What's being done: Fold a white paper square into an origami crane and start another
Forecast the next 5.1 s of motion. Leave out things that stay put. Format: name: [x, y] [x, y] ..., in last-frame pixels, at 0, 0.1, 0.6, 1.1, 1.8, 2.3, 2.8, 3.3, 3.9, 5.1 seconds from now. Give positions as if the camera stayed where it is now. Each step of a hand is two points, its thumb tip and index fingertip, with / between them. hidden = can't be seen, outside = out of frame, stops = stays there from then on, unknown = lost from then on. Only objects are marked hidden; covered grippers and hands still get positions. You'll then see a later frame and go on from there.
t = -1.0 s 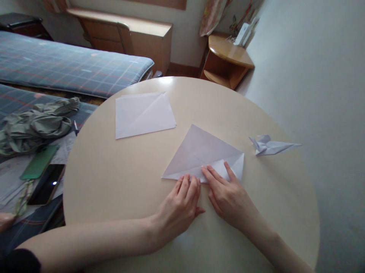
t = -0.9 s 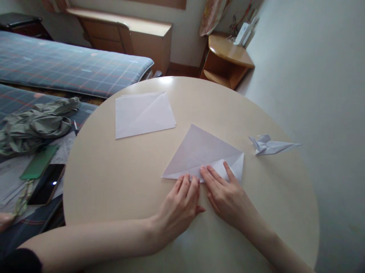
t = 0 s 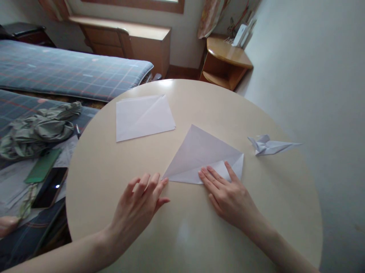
left hand: [168, 195]/[166, 179] [166, 195]/[164, 179] [164, 195]/[162, 185] [190, 195]/[196, 185] [184, 195]/[187, 187] [166, 189]/[178, 183] [152, 189]/[163, 181] [147, 187]/[155, 177] [185, 193]/[194, 185] [180, 186]/[197, 177]
right hand: [210, 188]/[197, 174] [210, 188]/[198, 174] [210, 189]/[196, 173] [209, 189]/[197, 174] [209, 190]/[197, 173] [210, 189]/[197, 174] [210, 189]/[196, 174] [210, 189]/[197, 174] [211, 190]/[197, 173] [205, 171]/[209, 152]

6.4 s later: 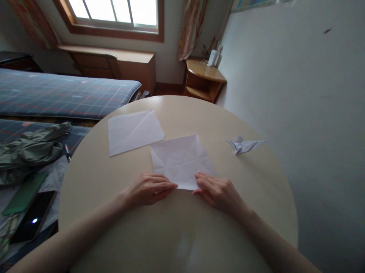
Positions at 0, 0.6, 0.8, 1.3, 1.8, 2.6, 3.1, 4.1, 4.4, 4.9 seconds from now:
partly folded white paper square: [181, 163] [179, 160] [179, 160] [177, 159] [177, 159] [173, 176] stops
left hand: [170, 190]/[177, 189] [162, 172]/[161, 159] [167, 186]/[179, 182] [173, 185]/[183, 176] [173, 184]/[183, 176] [179, 213]/[182, 191] [172, 197]/[188, 189] [171, 200]/[189, 192] stops
right hand: [196, 189]/[197, 186] [196, 179]/[194, 180] [194, 176]/[193, 178] [198, 180]/[190, 176] [198, 188]/[188, 180] [208, 188]/[196, 183] [215, 187]/[202, 180] [204, 192]/[196, 182] stops

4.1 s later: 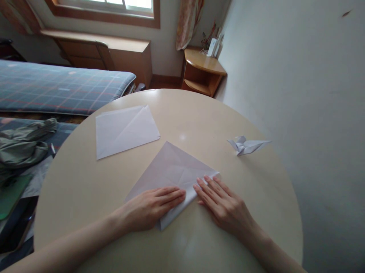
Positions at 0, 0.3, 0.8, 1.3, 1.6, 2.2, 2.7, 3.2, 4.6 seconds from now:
right hand: [203, 199]/[194, 187] [203, 198]/[194, 186] [203, 199]/[194, 187] [215, 196]/[201, 186] [218, 193]/[205, 183] [224, 179]/[216, 170] [212, 200]/[201, 190] [209, 192]/[201, 187] [199, 193]/[208, 206]

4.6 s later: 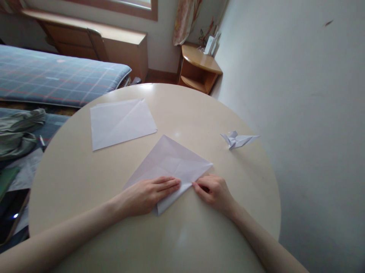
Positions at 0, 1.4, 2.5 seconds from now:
right hand: [194, 183]/[201, 195] [208, 170]/[215, 181] [192, 183]/[202, 195]

